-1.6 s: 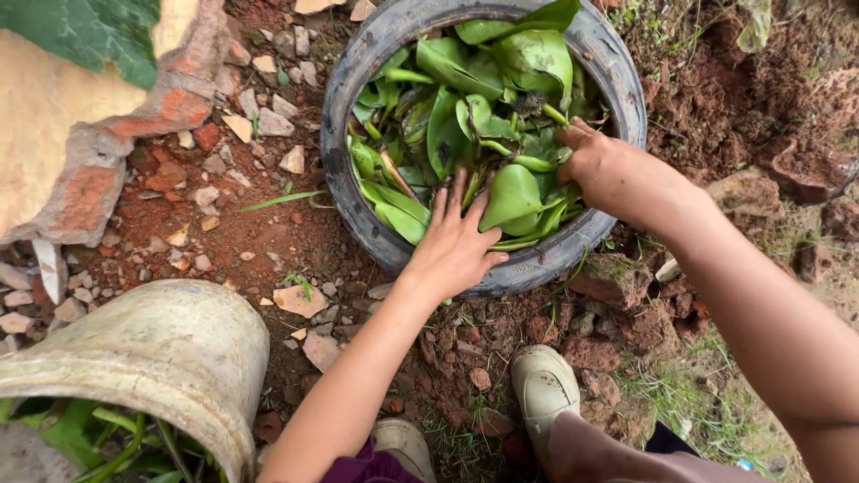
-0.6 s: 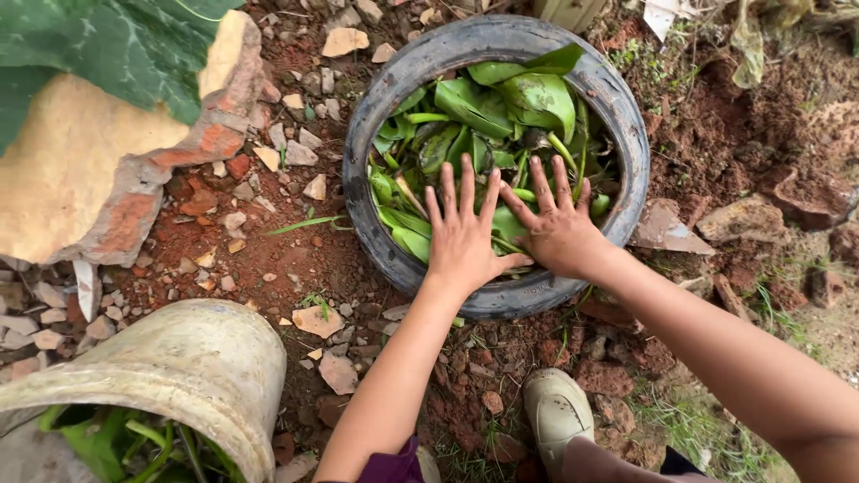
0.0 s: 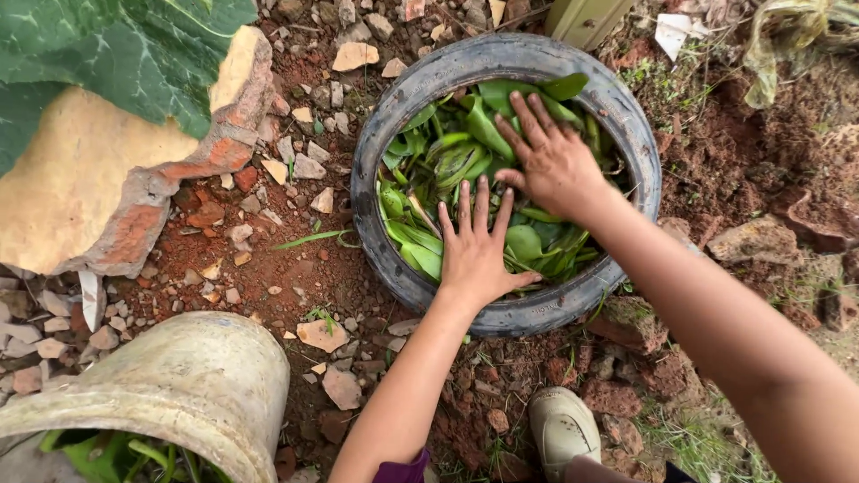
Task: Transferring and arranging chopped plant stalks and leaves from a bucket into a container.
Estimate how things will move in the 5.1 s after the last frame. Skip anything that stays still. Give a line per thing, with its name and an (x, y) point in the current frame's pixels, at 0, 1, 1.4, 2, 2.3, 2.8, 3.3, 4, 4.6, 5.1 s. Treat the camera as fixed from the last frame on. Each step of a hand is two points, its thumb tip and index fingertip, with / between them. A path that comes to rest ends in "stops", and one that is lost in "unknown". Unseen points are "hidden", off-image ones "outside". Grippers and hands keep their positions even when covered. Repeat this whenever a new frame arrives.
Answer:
left hand: (543, 277)/(507, 189) (542, 277)/(510, 190) (543, 273)/(511, 188) (542, 280)/(512, 204) (544, 274)/(512, 196) (548, 276)/(517, 198) (472, 271)/(472, 204) (437, 262)/(421, 203) (446, 268)/(431, 224) outside
right hand: (491, 176)/(496, 115) (508, 145)/(510, 104) (508, 120)/(509, 78) (454, 173)/(450, 131) (450, 175)/(452, 126) (550, 215)/(565, 163) (544, 226)/(539, 173) (504, 284)/(542, 190) (468, 266)/(497, 196) (385, 325)/(349, 247)

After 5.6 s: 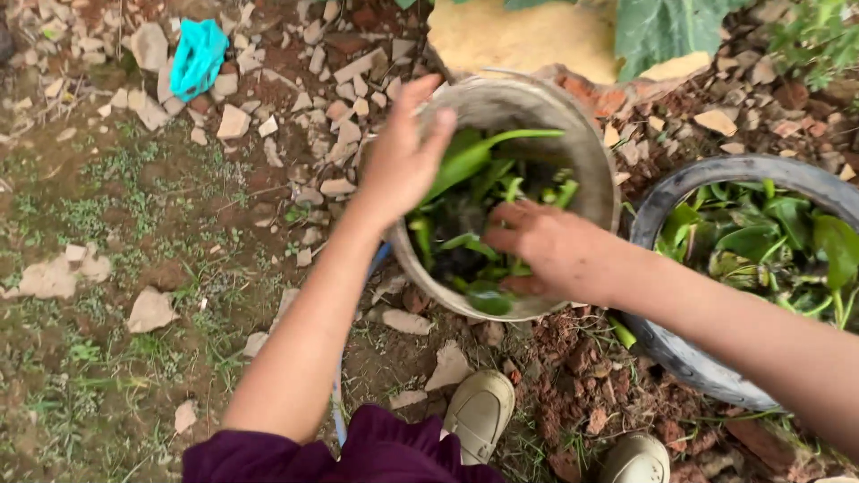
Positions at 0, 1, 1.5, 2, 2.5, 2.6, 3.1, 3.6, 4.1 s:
dirty white plastic bucket: (497, 196) (521, 218) (517, 223) (512, 214) (517, 226) (518, 226) (516, 217) (514, 225) (518, 231)
bunch of broad green leaves: (459, 164) (528, 177) (529, 205) (545, 148) (512, 155) (506, 152) (543, 156) (512, 158) (507, 193)
left hand: (453, 111)/(435, 78) (540, 140)/(517, 106) (545, 153)/(524, 111) (506, 128)/(499, 95) (515, 139)/(522, 104) (509, 138)/(517, 104) (453, 108)/(487, 92) (490, 127)/(512, 103) (506, 140)/(512, 109)
right hand: (511, 292)/(487, 248) (547, 159)/(531, 141) (508, 206)/(518, 191) (566, 158)/(563, 154) (487, 194)/(495, 201) (479, 190)/(488, 197) (589, 159)/(548, 136) (485, 163)/(488, 169) (487, 169)/(489, 177)

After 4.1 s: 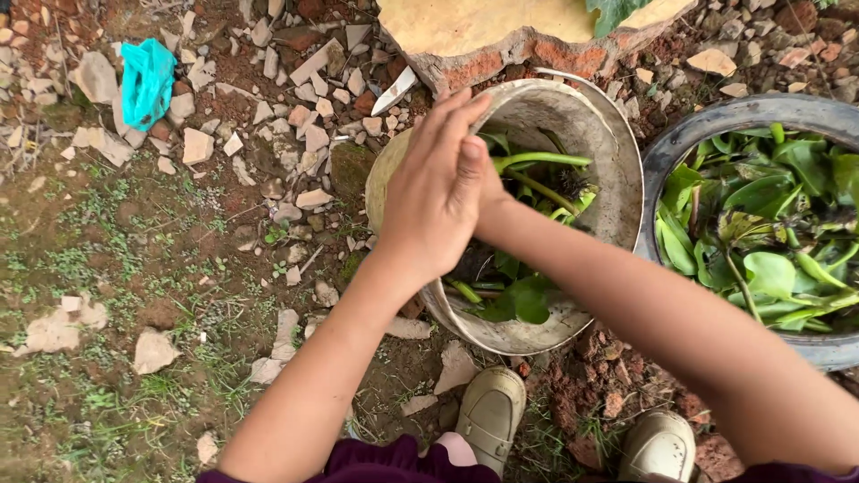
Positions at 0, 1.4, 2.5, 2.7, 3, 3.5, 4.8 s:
dirty white plastic bucket: (517, 217) (357, 208) stops
bunch of broad green leaves: (499, 181) outside outside outside outside outside outside
left hand: (477, 150)/(488, 100) (675, 64)/outside (838, 289)/outside outside outside (812, 278)/outside (842, 313)/outside
right hand: (475, 158)/(478, 166) outside outside outside outside outside (853, 274)/outside

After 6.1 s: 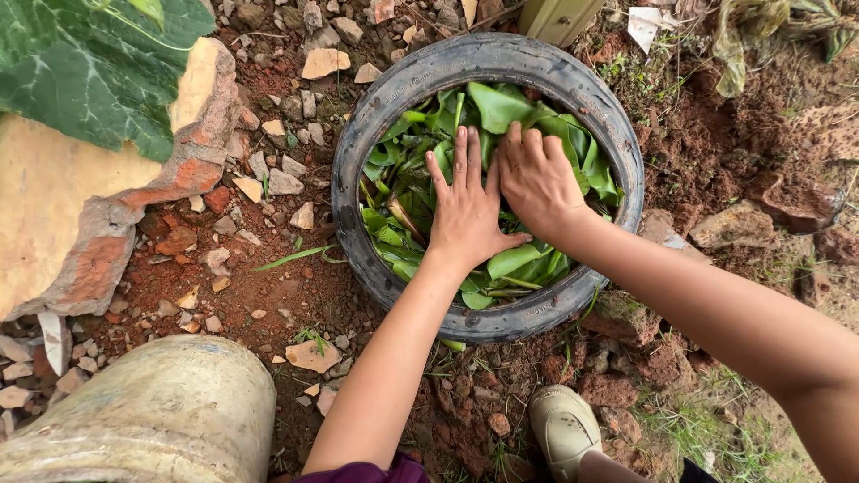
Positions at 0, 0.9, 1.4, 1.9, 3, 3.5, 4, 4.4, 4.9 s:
bunch of broad green leaves: (523, 131) (528, 125) (503, 148) (503, 148) hidden hidden hidden hidden hidden
left hand: (524, 241)/(495, 150) (533, 222)/(476, 146) (541, 269)/(539, 217) (526, 304)/(522, 253) (530, 318)/(516, 275) (530, 323)/(511, 280) (527, 333)/(530, 270) (522, 324)/(518, 267) (515, 339)/(519, 272)
right hand: (513, 168)/(500, 139) (519, 136)/(478, 104) (557, 180)/(548, 136) (571, 235)/(564, 221) (526, 226)/(544, 183) (524, 232)/(526, 178) (598, 208)/(569, 185) (593, 210)/(600, 229) (542, 249)/(534, 224)

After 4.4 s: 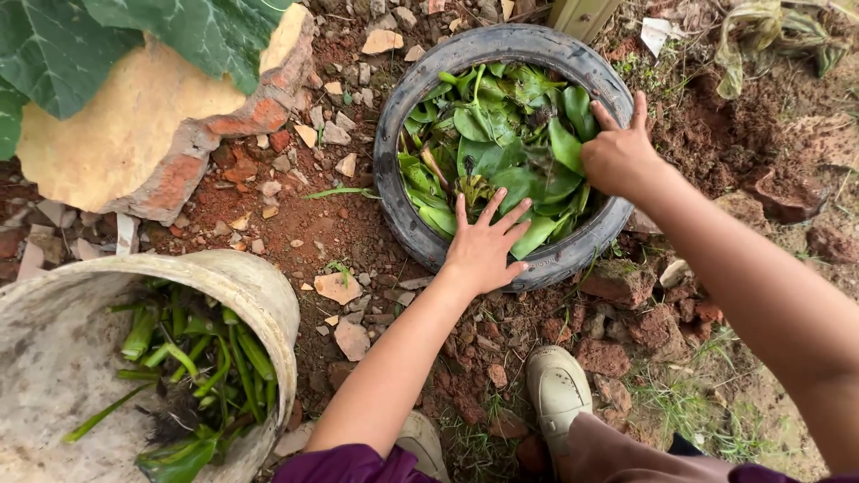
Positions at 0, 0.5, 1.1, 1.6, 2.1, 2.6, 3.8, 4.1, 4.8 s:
dirty white plastic bucket: (145, 370) (145, 370) (145, 370) (262, 293) (276, 292) (258, 289) (270, 296) (272, 295) (259, 285)
handful of green stalks and leaves: (181, 449) (181, 449) (181, 449) (181, 449) (181, 449) (181, 449) (162, 284) (244, 385) (224, 319)
left hand: (530, 266)/(531, 219) (522, 254)/(530, 201) outside (58, 370)/(11, 304) (93, 362)/(25, 310) (43, 378)/outside (99, 356)/(45, 304) (82, 362)/(20, 314) (47, 354)/(12, 296)
right hand: (598, 170)/(604, 186) (552, 202)/(547, 183) (488, 219)/(474, 182) (288, 315)/(256, 294) (245, 367)/(194, 381) (145, 304)/(101, 291) (194, 307)/(172, 265) (323, 366)/(234, 298) (312, 263)/(256, 261)

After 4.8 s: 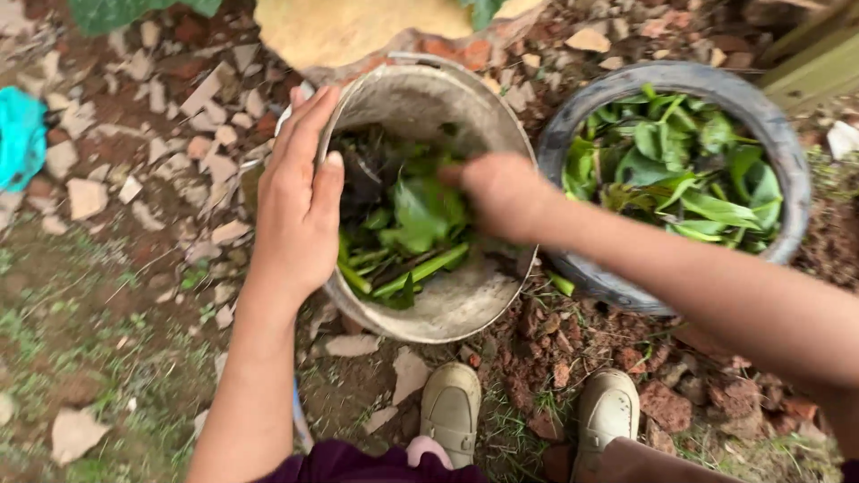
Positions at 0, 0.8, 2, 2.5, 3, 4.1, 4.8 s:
dirty white plastic bucket: (416, 201) (372, 206) (366, 216) (363, 221) (361, 226) (372, 219) (375, 221)
handful of green stalks and leaves: (427, 208) (856, 96) (662, 167) (652, 138) (637, 152) (616, 159) (629, 152)
left hand: (332, 155)/(334, 91) (298, 161)/(299, 94) (305, 174)/(298, 104) unknown
right hand: (493, 201)/(437, 177) (850, 175)/outside (684, 147)/(675, 129) (685, 122)/(688, 128) (682, 134)/(667, 138) (641, 120)/(645, 133) (652, 139)/(633, 118)

